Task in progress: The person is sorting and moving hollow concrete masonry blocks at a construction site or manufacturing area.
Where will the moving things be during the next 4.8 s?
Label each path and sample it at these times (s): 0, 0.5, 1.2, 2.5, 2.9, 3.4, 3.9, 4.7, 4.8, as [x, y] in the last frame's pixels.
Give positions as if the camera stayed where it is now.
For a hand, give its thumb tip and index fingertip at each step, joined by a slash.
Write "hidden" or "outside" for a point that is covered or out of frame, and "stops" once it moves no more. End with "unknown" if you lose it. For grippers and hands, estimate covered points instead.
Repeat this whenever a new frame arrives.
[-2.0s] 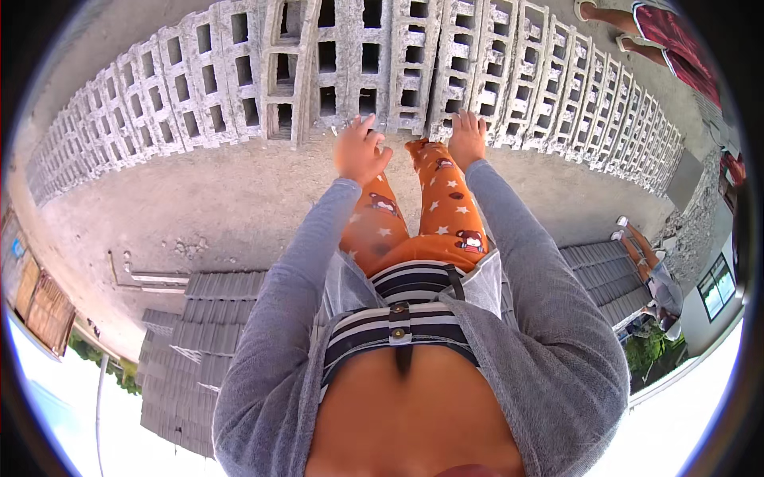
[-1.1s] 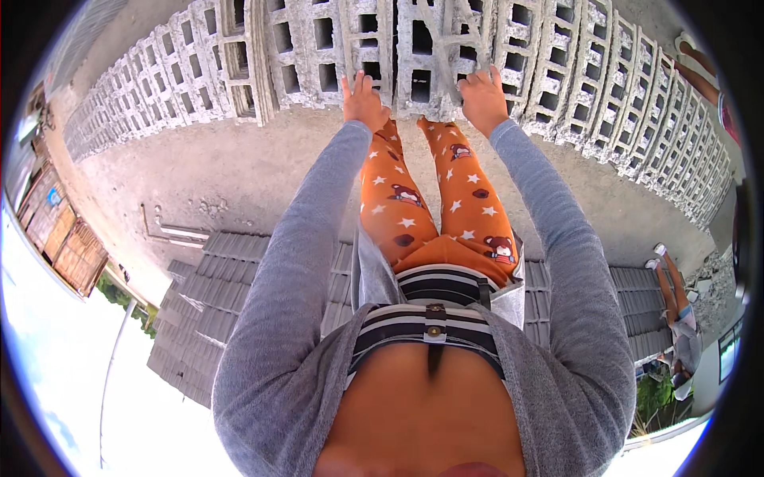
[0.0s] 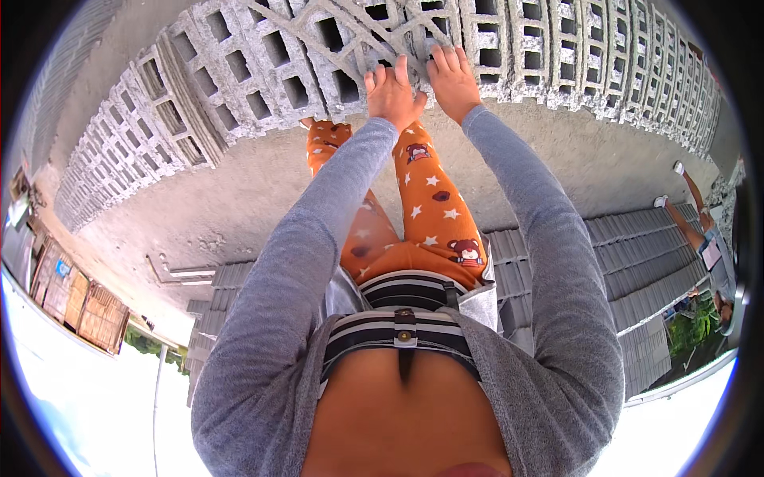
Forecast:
bunch of thin gray ladder-shaped block frames: [332, 32] [306, 17] [150, 256] [67, 248] [103, 278] [113, 316] [172, 338] [265, 314] [264, 305]
bunch of thin gray ladder-shaped block frames: [400, 31] [367, 13] [568, 221] [361, 304] [662, 337] [218, 369] [311, 411] [336, 403] [338, 407]
left hand: [421, 94]/[402, 60] [332, 76]/[303, 47] [101, 273]/[125, 228] unknown
right hand: [438, 76]/[434, 62] [412, 76]/[411, 55] [639, 262]/[630, 247] [506, 250]/[505, 274] [699, 298]/[685, 296] [253, 268]/[274, 273] [256, 294]/[271, 279] [236, 371]/[262, 260] [238, 374]/[261, 261]

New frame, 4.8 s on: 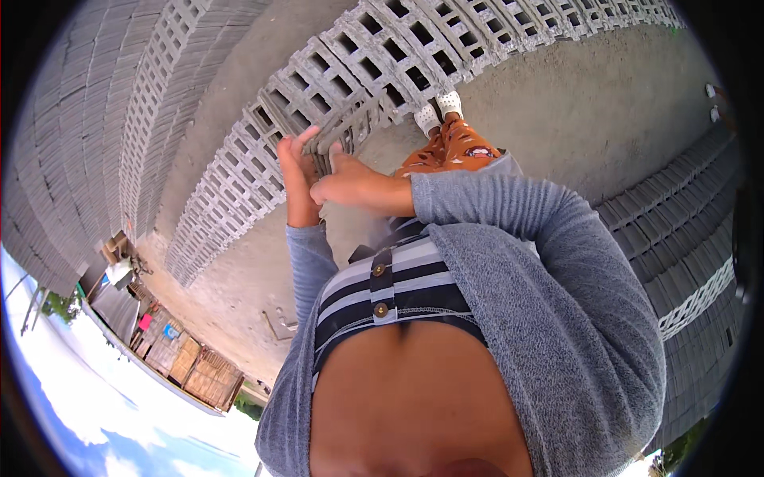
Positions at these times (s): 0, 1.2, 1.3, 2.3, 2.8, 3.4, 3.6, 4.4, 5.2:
bunch of thin gray ladder-shaped block frames: [334, 129] [326, 188] [319, 191] [310, 128] [308, 124] [301, 117] stops
bunch of thin gray ladder-shaped block frames: [355, 125] [328, 178] [320, 181] [310, 128] [308, 124] [301, 117] stops
bunch of thin gray ladder-shaped block frames: hidden hidden hidden hidden hidden hidden [467, 1] [467, 1] outside
left hand: [285, 140]/[314, 126] [286, 190]/[319, 164] [283, 199]/[314, 173] [359, 170]/[363, 158] [359, 168]/[367, 154] [349, 190]/[357, 190] [338, 189]/[340, 190] [483, 67]/[474, 69] [491, 37]/[475, 32]
right hand: [317, 193]/[342, 151] [374, 139]/[378, 141] [370, 139]/[373, 140] [318, 99]/[319, 90] [313, 94]/[310, 86] [434, 128]/[441, 126] [482, 138]/[486, 142] [567, 110]/[565, 114] [529, 38]/[521, 31]

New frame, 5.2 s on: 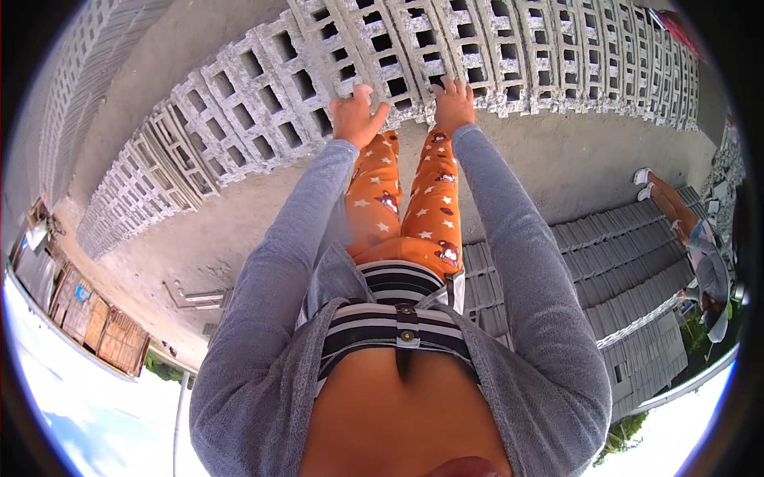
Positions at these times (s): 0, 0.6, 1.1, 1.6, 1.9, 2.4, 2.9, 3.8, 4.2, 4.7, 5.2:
bunch of thin gray ladder-shaped block frames: [331, 42] [346, 42] [337, 35] [278, 19] [287, 66] [339, 148] outside [474, 11] [455, 11] [479, 40] [468, 27]
bunch of thin gray ladder-shaped block frames: [424, 38] [439, 39] [432, 33] outside [574, 106] [612, 222] [587, 15] [509, 23] [562, 37] [519, 40] [571, 21]
left hand: [383, 106]/[368, 93] [423, 99]/[401, 73] [406, 88]/[383, 67] [225, 6]/[253, 4] [167, 86]/[232, 55] [279, 100]/[333, 99] [495, 14]/outside [513, 86]/[506, 54] [476, 56]/[465, 34] [516, 114]/[510, 83] [509, 108]/[497, 79]
right hand: [441, 103]/[436, 90] [478, 95]/[474, 82] [469, 87]/[464, 80] [499, 28]/[500, 18] [622, 144]/[620, 155] [641, 208]/[631, 206] [615, 91]/[615, 87] [535, 94]/[536, 85] [581, 62]/[588, 72] [530, 98]/[530, 86] [594, 55]/[598, 64]

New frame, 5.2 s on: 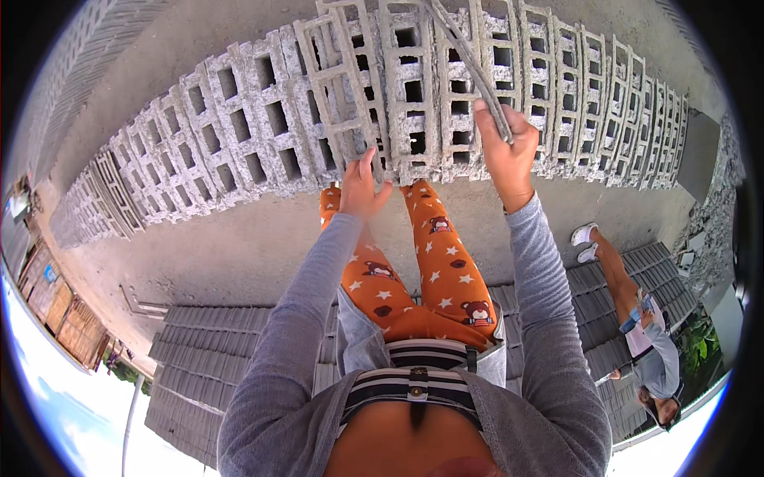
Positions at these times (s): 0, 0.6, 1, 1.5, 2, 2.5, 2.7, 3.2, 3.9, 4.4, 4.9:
bunch of thin gray ladder-shaped block frames: [339, 89] [341, 84] [337, 85] [331, 90] [296, 84] [140, 273] [155, 317] [191, 359] [180, 388] [185, 358] [179, 362]
bunch of thin gray ladder-shaped block frames: [468, 66] [421, 43] [461, 65] [403, 79] [413, 66] [589, 256] [513, 316] [506, 377] [355, 365] [462, 421] [248, 373]
left hand: [388, 181]/[372, 148] [391, 179]/[378, 142] [389, 177]/[373, 142] [375, 171]/[364, 143] [251, 151]/[250, 124] [73, 285]/[102, 248] [92, 331]/[109, 301] [144, 372]/[155, 343] [143, 415]/[140, 380] [150, 363]/[160, 344] [154, 370]/[162, 348]
right hand: [476, 112]/[485, 125] [434, 111]/[440, 103] [441, 99]/[465, 117] [408, 162]/[404, 148] [422, 160]/[420, 154] [617, 317]/[610, 304] [551, 356]/[546, 347] [530, 375]/[526, 372] [414, 382]/[418, 385] [463, 413]/[456, 414] [262, 375]/[268, 376]

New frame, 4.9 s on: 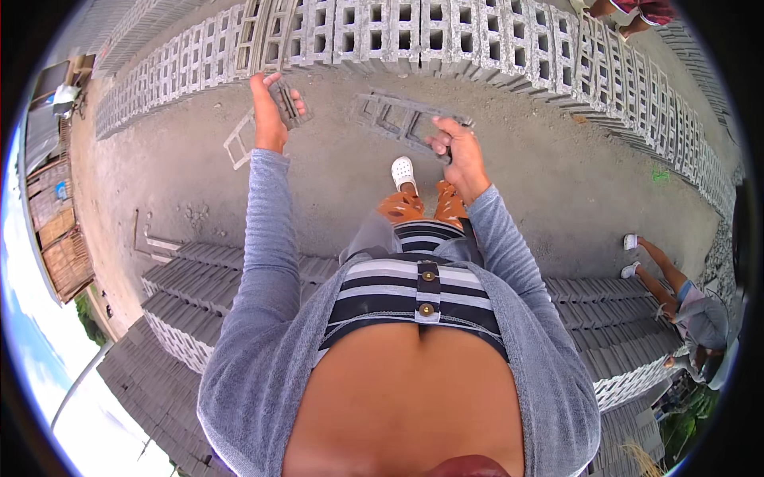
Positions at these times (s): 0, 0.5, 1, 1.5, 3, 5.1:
bunch of thin gray ladder-shaped block frames: [288, 104] [272, 148] [349, 105] [244, 181] [361, 170] [232, 54]
bunch of thin gray ladder-shaped block frames: [408, 123] [616, 214] [380, 137] [533, 179] [388, 159] [235, 50]
left hand: [256, 76]/[283, 76] [216, 139]/[245, 129] [316, 73]/[350, 78] [186, 189]/[212, 175] [310, 153]/[346, 154] [191, 86]/[217, 74]
right hand: [434, 123]/[438, 130] [619, 187]/[619, 193] [378, 165]/[383, 168] [549, 171]/[544, 178] [371, 177]/[379, 181] [270, 47]/[277, 42]

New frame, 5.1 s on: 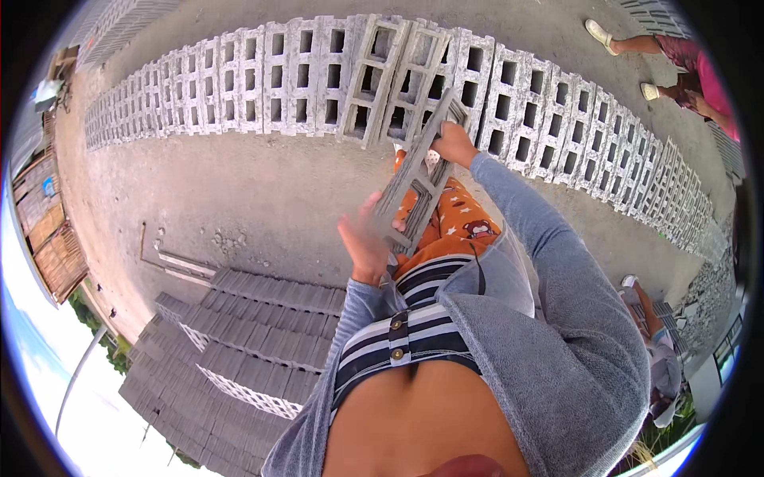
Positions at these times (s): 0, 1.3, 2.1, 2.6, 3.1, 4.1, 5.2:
bunch of thin gray ladder-shaped block frames: [418, 181] [403, 77] stops
bunch of thin gray ladder-shaped block frames: [424, 176] [403, 77] stops
left hand: [344, 215]/[381, 195] [344, 191]/[338, 186] [469, 99]/[458, 79] [573, 123]/[550, 106] [659, 193]/[654, 181] [705, 353]/[706, 351] [689, 285]/[687, 280]
right hand: [430, 142]/[436, 134] [431, 97]/[435, 89] [480, 298]/[480, 297] [503, 298]/[505, 298] [583, 309]/[582, 305] [655, 267]/[651, 265] [637, 267]/[633, 267]

